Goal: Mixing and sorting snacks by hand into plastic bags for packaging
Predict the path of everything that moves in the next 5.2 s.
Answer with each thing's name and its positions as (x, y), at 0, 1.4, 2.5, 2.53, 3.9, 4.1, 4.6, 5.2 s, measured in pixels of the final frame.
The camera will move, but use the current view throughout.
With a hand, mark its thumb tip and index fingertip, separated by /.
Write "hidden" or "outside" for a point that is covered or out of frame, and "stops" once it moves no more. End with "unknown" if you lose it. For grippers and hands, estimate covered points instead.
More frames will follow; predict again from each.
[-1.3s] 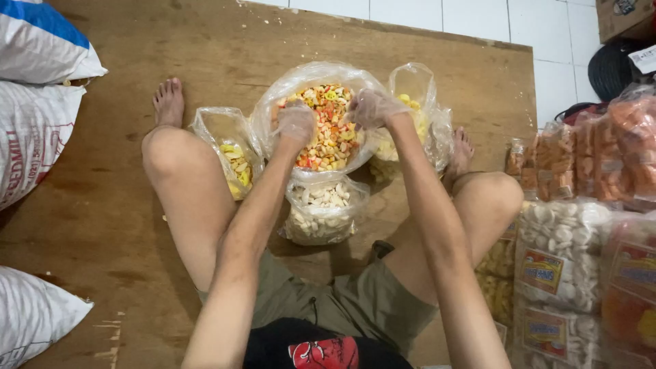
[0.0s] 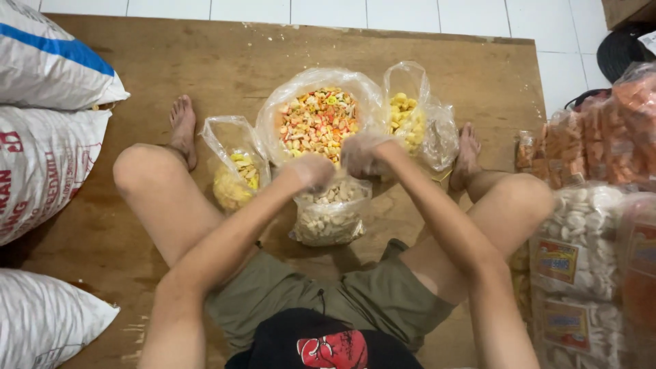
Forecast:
left hand: (316, 193)/(316, 191) (310, 129)/(312, 126) (321, 126)/(315, 123) (318, 131)/(313, 128) (338, 148)/(335, 147) (330, 145)/(327, 143) (324, 149)/(323, 149) (322, 140)/(317, 140)
right hand: (345, 175)/(349, 176) (344, 140)/(339, 139) (352, 130)/(354, 127) (350, 133)/(351, 130) (358, 140)/(359, 145) (364, 142)/(364, 144) (357, 142)/(359, 137) (347, 136)/(343, 131)

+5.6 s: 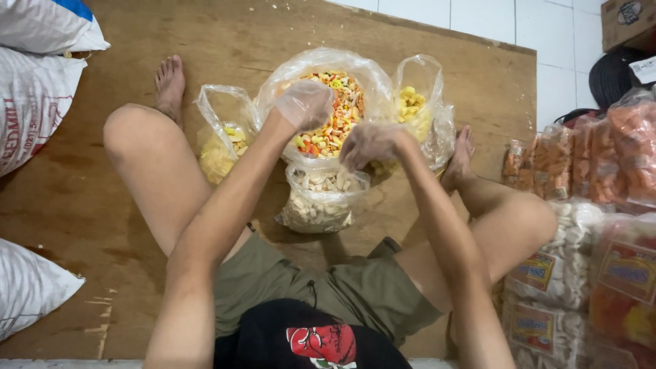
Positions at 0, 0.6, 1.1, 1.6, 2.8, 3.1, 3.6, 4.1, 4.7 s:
left hand: (325, 117)/(318, 116) (319, 119)/(308, 117) (326, 90)/(307, 110) (299, 108)/(292, 116) (339, 130)/(341, 127) (338, 131)/(336, 129) (329, 123)/(326, 125) (324, 146)/(320, 148) (335, 139)/(331, 134)
right hand: (353, 172)/(342, 163) (362, 112)/(357, 110) (357, 146)/(357, 137) (347, 136)/(348, 125) (348, 131)/(344, 131) (343, 146)/(344, 144) (348, 143)/(348, 140) (340, 143)/(338, 143) (348, 154)/(347, 151)

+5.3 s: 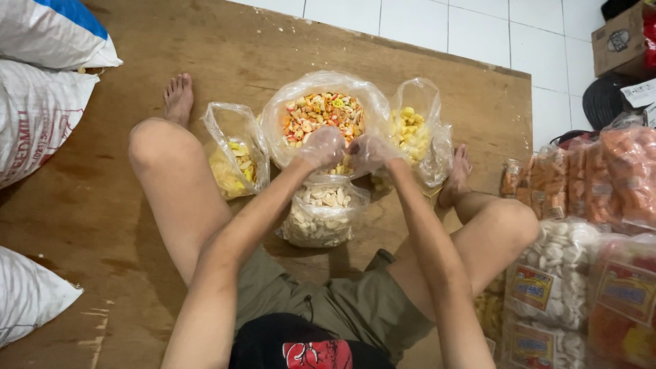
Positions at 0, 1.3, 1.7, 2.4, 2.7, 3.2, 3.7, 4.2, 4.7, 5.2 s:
colorful mixed snack crackers: (323, 118) (323, 118) (323, 118) (323, 115) (334, 133) (337, 126) (334, 123) (336, 121) (335, 121) (336, 131)
left hand: (336, 155)/(336, 158) (329, 197)/(330, 194) (309, 199)/(329, 193) (328, 140)/(321, 148) (324, 119)/(314, 121) (323, 110)/(312, 123) (311, 106)/(303, 105) (329, 108)/(336, 119) (329, 108)/(339, 123) (309, 114)/(320, 123)
right hand: (348, 166)/(347, 157) (350, 186)/(349, 177) (351, 153)/(353, 150) (314, 143)/(328, 143) (335, 120)/(340, 118) (333, 114)/(345, 121) (333, 112)/(334, 120) (327, 104)/(329, 114) (331, 101)/(332, 101) (338, 104)/(322, 120)

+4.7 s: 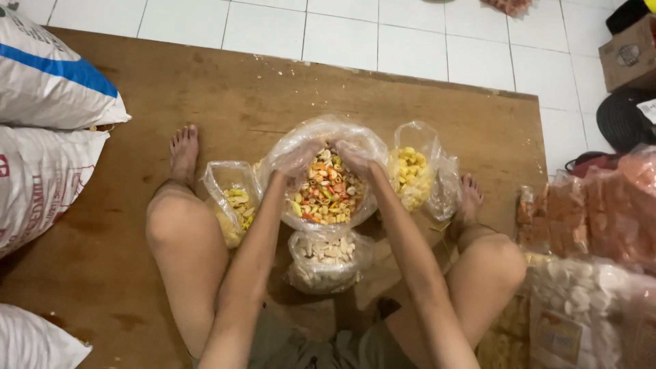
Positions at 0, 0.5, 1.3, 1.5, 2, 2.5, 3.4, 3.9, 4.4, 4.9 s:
colorful mixed snack crackers: (326, 189) (325, 200) (327, 202) (331, 209) (333, 228) (333, 221) (323, 216) stops
left hand: (327, 156)/(338, 169) (308, 163)/(320, 169) (323, 176)/(333, 176) (343, 186)/(342, 185) (338, 190)/(336, 190) (327, 180)/(329, 183) (322, 200)/(321, 206) (319, 200)/(316, 206) (305, 196)/(299, 197) (318, 218)/(316, 213)
right hand: (329, 149)/(331, 146) (333, 159)/(319, 172) (339, 171)/(329, 183) (339, 174)/(331, 186) (344, 179)/(337, 190) (341, 172)/(335, 169) (340, 217)/(343, 218) (347, 224)/(351, 224) (348, 250)/(349, 248) (368, 206)/(369, 206)

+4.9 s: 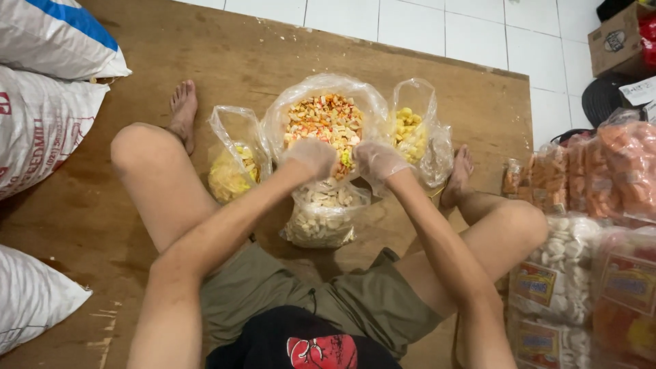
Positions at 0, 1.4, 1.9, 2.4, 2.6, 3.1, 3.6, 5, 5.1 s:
left hand: (317, 173)/(315, 169) (321, 157)/(318, 155) (329, 187)/(322, 180) (312, 150)/(310, 146) (310, 152)/(310, 147) (316, 146)/(314, 145) (319, 173)/(316, 168) (295, 120)/(303, 128) (299, 134)/(294, 132)
right hand: (365, 166)/(366, 166) (347, 181)/(345, 182) (373, 152)/(371, 151) (363, 164)/(369, 160) (370, 154)/(375, 154) (340, 199)/(347, 196) (339, 156)/(340, 146) (346, 176)/(359, 177) (340, 192)/(345, 187)

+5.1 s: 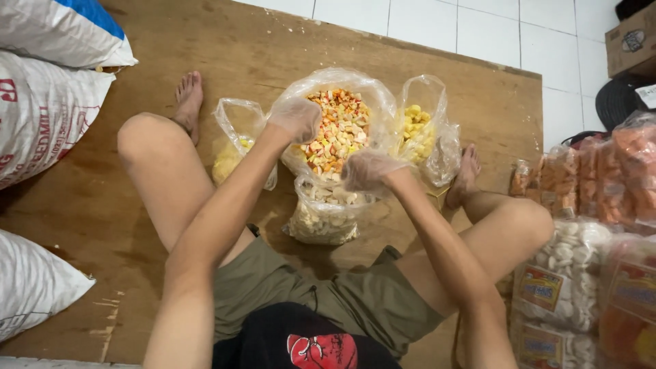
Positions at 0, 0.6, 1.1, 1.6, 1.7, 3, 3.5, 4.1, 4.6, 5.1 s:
left hand: (306, 128)/(301, 127) (307, 126)/(304, 124) (298, 122)/(297, 123) (298, 116)/(297, 119) (299, 114)/(299, 116) (315, 197)/(319, 192) (314, 170)/(312, 160) (304, 132)/(302, 127) (318, 142)/(320, 138) (319, 147)/(321, 142)
right hand: (347, 189)/(352, 184) (320, 133)/(319, 129) (314, 138)/(314, 137) (313, 139)/(314, 140) (312, 137)/(314, 137) (346, 202)/(352, 198) (343, 197)/(349, 192) (362, 133)/(353, 122) (346, 149)/(347, 142) (341, 158)/(348, 147)

